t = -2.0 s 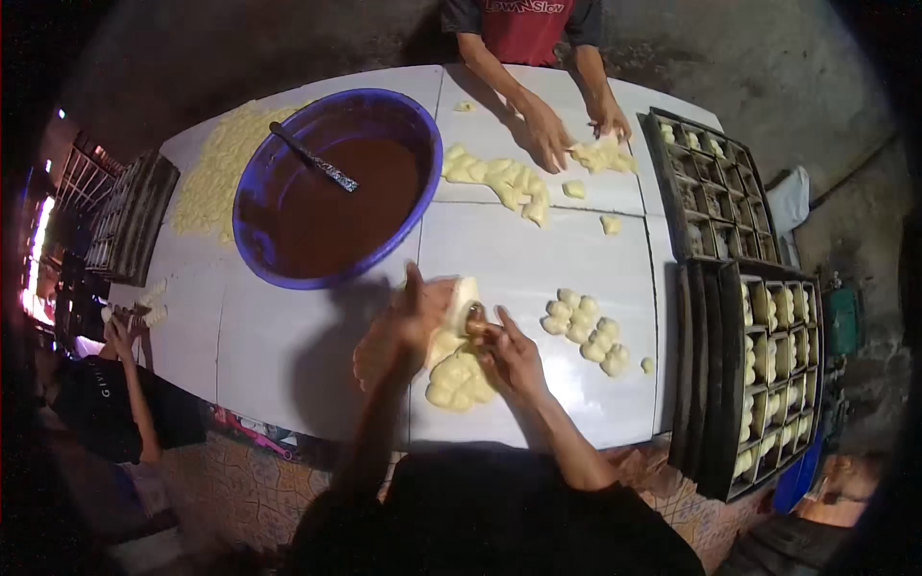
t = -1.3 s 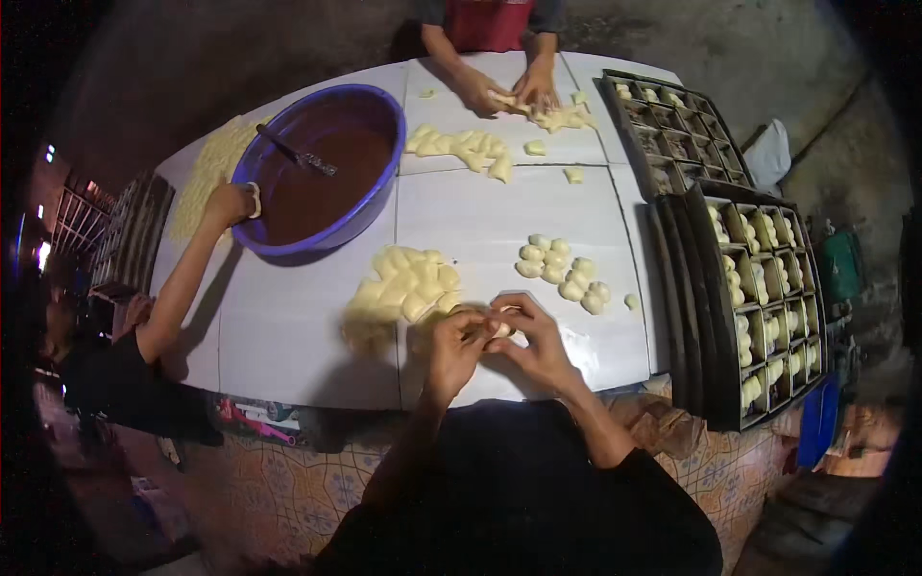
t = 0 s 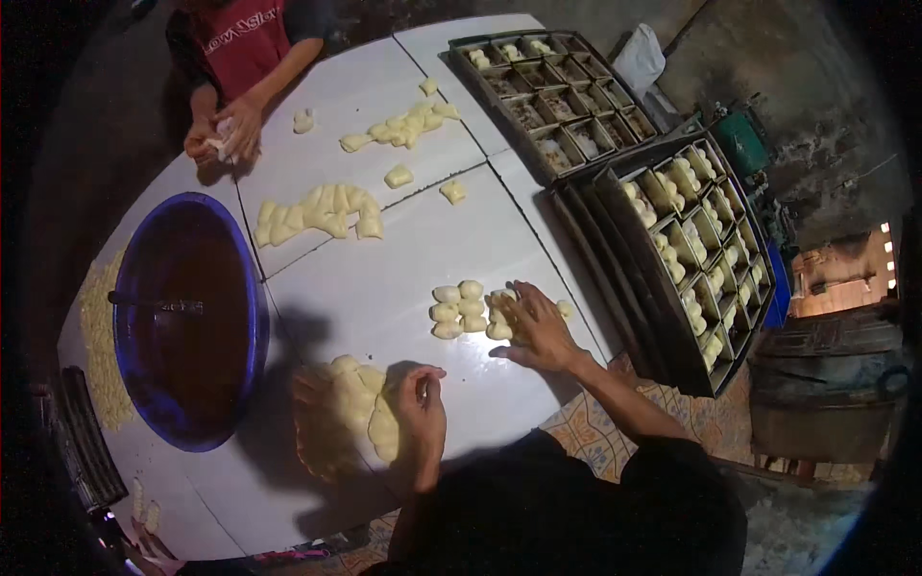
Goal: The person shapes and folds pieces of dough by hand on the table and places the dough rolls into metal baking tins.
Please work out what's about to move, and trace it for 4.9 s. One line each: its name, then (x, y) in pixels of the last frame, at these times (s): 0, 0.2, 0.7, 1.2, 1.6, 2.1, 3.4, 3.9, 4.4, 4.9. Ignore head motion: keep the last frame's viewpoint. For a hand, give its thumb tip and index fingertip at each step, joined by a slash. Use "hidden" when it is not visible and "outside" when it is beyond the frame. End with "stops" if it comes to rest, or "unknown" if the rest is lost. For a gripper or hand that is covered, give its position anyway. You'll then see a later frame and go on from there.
metal tray of mostly empty baking tins: (547, 98) (547, 98) (547, 98) (547, 98) (547, 98) (547, 98) (731, 136) (739, 189) (749, 188) (727, 203)
stack of trays with dough-filled tins: (674, 259) (674, 259) (674, 259) (674, 259) (674, 259) (674, 259) (674, 259) (674, 259) (674, 259) (596, 248)
row of dough rolls: (521, 312) (523, 307) (589, 345) (711, 306) hidden hidden hidden hidden hidden hidden
left hand: (434, 374)/(433, 367) (432, 361)/(432, 356) (518, 349)/(517, 347) (547, 344)/(544, 335) (475, 340)/(472, 335) (528, 181)/(533, 182) (771, 232)/(760, 202) (764, 285)/(756, 257) (725, 292)/(705, 279) (724, 316)/(706, 302)
right hand: (504, 346)/(505, 291) (500, 350)/(500, 288) (579, 361)/(566, 334) (699, 329)/(690, 281) (531, 348)/(536, 296) (667, 137)/(655, 114) (784, 137)/(786, 144) (788, 199)/(784, 209) (781, 257)/(772, 258) (751, 277)/(742, 266)

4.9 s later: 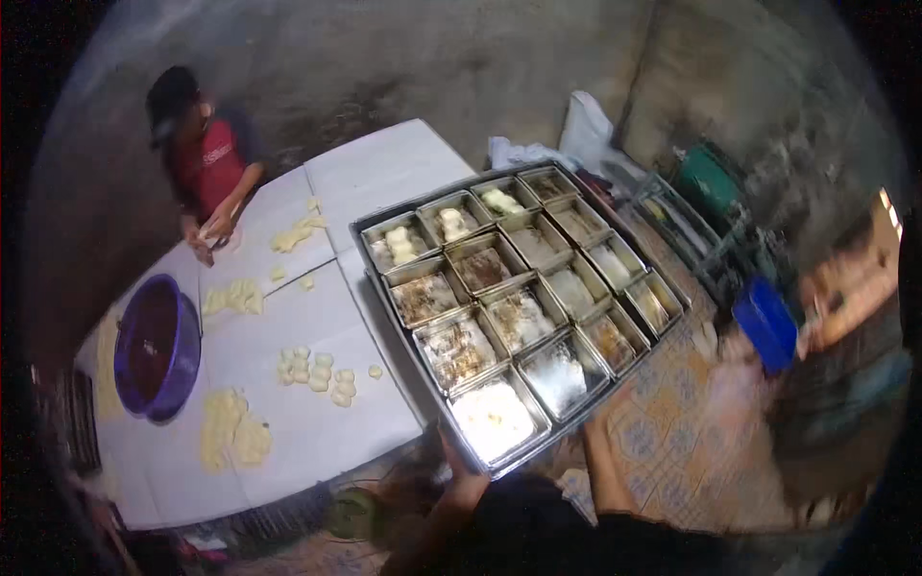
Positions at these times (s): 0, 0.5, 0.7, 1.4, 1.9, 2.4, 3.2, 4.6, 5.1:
metal tray of mostly empty baking tins: (519, 295) (500, 288) (481, 258) (433, 191) stops
stack of trays with dough-filled tins: (403, 360) (385, 379) (523, 379) (436, 314) stops
row of dough rolls: (343, 387) (343, 387) (343, 387) (343, 387) (304, 459) (334, 275) (364, 271) stops
row of dough rolls: (321, 372) (321, 372) (321, 372) (321, 372) (248, 444) (266, 420) (329, 330) (433, 251) (433, 251)
row of dough rolls: (301, 364) (301, 364) (301, 364) (301, 364) (301, 364) (301, 364) (301, 364) (266, 416) (384, 307)
row of dough rolls: (285, 367) (285, 367) (285, 367) (285, 367) (285, 367) (285, 367) (285, 367) (268, 414) (263, 359)
left hand: (481, 439)/(470, 421) (475, 449)/(462, 440) (452, 417)/(440, 403) (325, 486)/(325, 479) (303, 443)/(286, 428) (309, 410)/(296, 402) (241, 385)/(291, 302) (280, 425)/(263, 389) (270, 399)/(268, 383)
right hand: (621, 373)/(612, 360) (601, 370)/(600, 355) (586, 345)/(591, 330) (390, 476)/(378, 451) (316, 468)/(310, 448) (304, 261)/(341, 260) (345, 327)/(336, 284) (274, 424)/(266, 398) (387, 327)/(387, 282)

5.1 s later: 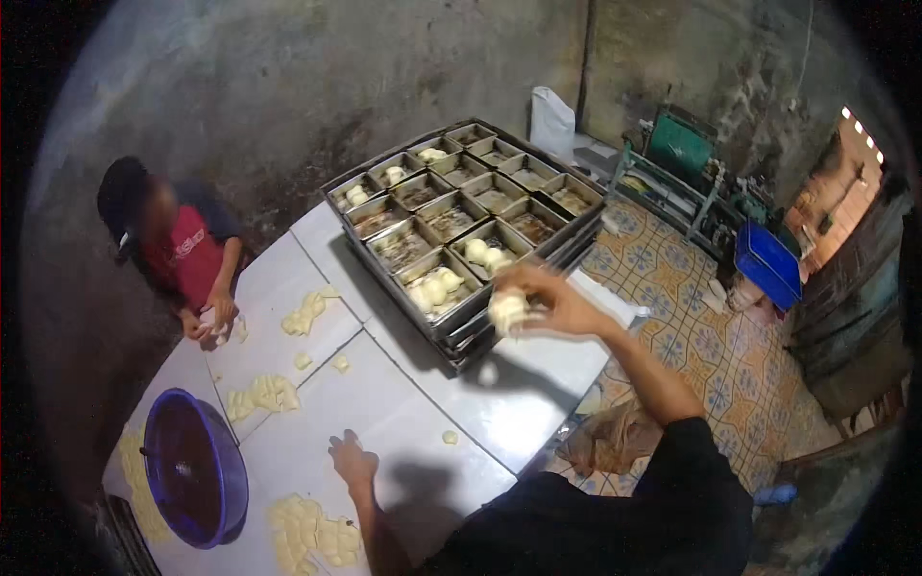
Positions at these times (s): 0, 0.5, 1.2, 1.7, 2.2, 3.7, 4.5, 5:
row of dough rolls: (509, 310) (537, 223) (557, 224) (557, 224) hidden hidden hidden hidden
row of dough rolls: (362, 409) (362, 290) (433, 234) (433, 234) hidden hidden hidden hidden
dough piece: hidden hidden hidden hidden (347, 563) (292, 561) (275, 523) (307, 565)
left hand: (359, 452)/(353, 437) (377, 295)/(371, 260) (405, 238)/(389, 188) (311, 494)/(300, 488) (348, 573)/(325, 562) (287, 562)/(287, 556) (226, 518)/(269, 509) (308, 565)/(306, 558)
right hand: (511, 329)/(498, 289) (549, 205)/(541, 184) (569, 210)/(543, 188) (582, 230)/(576, 211) (360, 558)/(347, 550) (284, 574)/(275, 552) (280, 519)/(281, 517) (301, 561)/(294, 556)

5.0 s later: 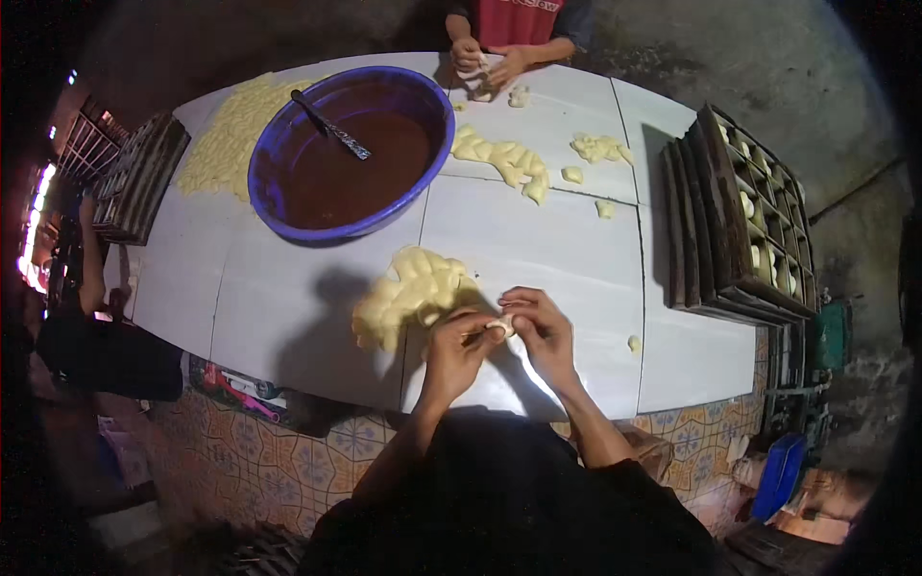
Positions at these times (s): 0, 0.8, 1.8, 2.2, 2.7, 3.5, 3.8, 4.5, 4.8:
dough piece: hidden hidden (510, 332) (389, 170) (482, 256) (507, 357) (506, 373) (511, 355) (513, 347)
elongated dough piece: hidden hidden hidden hidden hidden hidden hidden (466, 321) (515, 304)
left hand: (498, 328)/(497, 316) (438, 323)/(426, 294) (481, 318)/(497, 308) (374, 145)/(389, 157) (418, 203)/(468, 218) (507, 346)/(496, 333) (496, 357)/(477, 314) (471, 343)/(444, 308) (472, 351)/(446, 314)
right hand: (510, 317)/(504, 304) (507, 324)/(501, 293) (485, 332)/(483, 308) (521, 297)/(510, 250) (503, 272)/(488, 264) (512, 344)/(510, 321) (512, 367)/(495, 337) (474, 322)/(465, 304) (528, 300)/(529, 285)

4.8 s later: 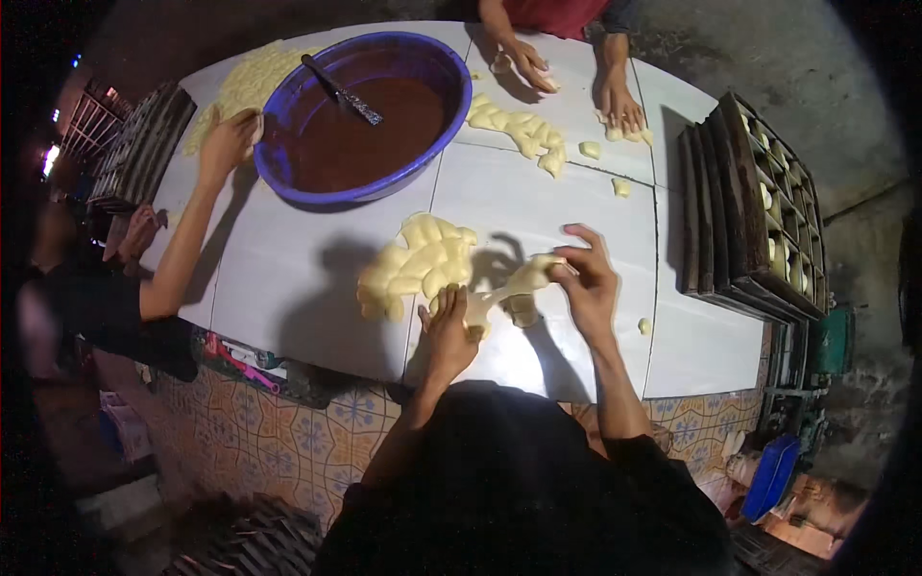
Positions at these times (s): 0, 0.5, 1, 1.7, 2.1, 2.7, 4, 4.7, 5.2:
elongated dough piece: (530, 274) (644, 276) (589, 263) stops
small dough lump: hidden hidden (470, 320) (599, 322) (599, 322) (599, 322) (571, 276) (603, 316) (603, 316)
round dough piece: hidden hidden hidden hidden (570, 316) (533, 227) stops
dough piece: hidden hidden hidden (452, 343) (407, 341) (476, 333) (406, 300) (491, 302) hidden
left hand: (482, 322)/(456, 282) (441, 312)/(443, 297) (472, 338)/(454, 294) (438, 331)/(436, 295) (408, 327)/(398, 299) (470, 338)/(467, 280) (400, 278)/(420, 264) (495, 305)/(487, 285) (377, 141)/(454, 137)
right hand: (545, 270)/(547, 254) (667, 276)/(670, 247) (475, 337)/(475, 321) (483, 349)/(481, 301) (574, 304)/(567, 297) (502, 324)/(498, 299) (562, 281)/(569, 261) (500, 268)/(489, 272) (514, 274)/(508, 209)

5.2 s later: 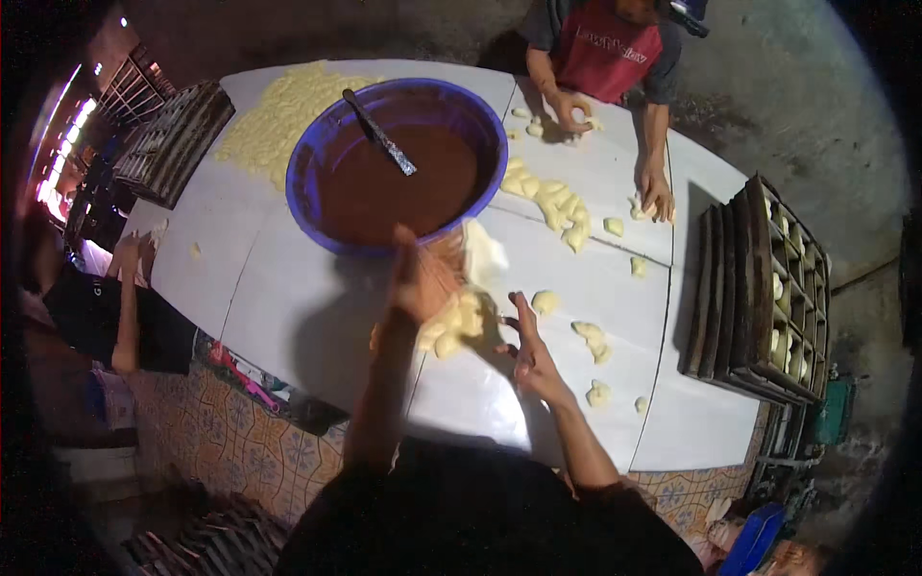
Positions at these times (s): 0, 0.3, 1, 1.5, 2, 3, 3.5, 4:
round dough piece: (545, 302) (545, 302) (545, 302) (545, 302) (545, 302) (514, 363) (429, 233) (508, 330)
dough piece: (483, 255) (445, 218) (514, 372) (514, 410) (520, 361) hidden hidden hidden
left hand: (410, 222)/(483, 221) (448, 171)/(452, 212) (501, 371)/(503, 350) (517, 399)/(513, 381) (514, 345)/(516, 333) (467, 356)/(508, 348) (447, 191)/(431, 220) (500, 326)/(502, 310)
right hand: (520, 364)/(524, 295) (534, 328)/(542, 290) (516, 373)/(514, 356) (516, 397)/(515, 368) (530, 357)/(527, 334) (506, 376)/(503, 333) (528, 335)/(544, 299) (513, 348)/(513, 326)

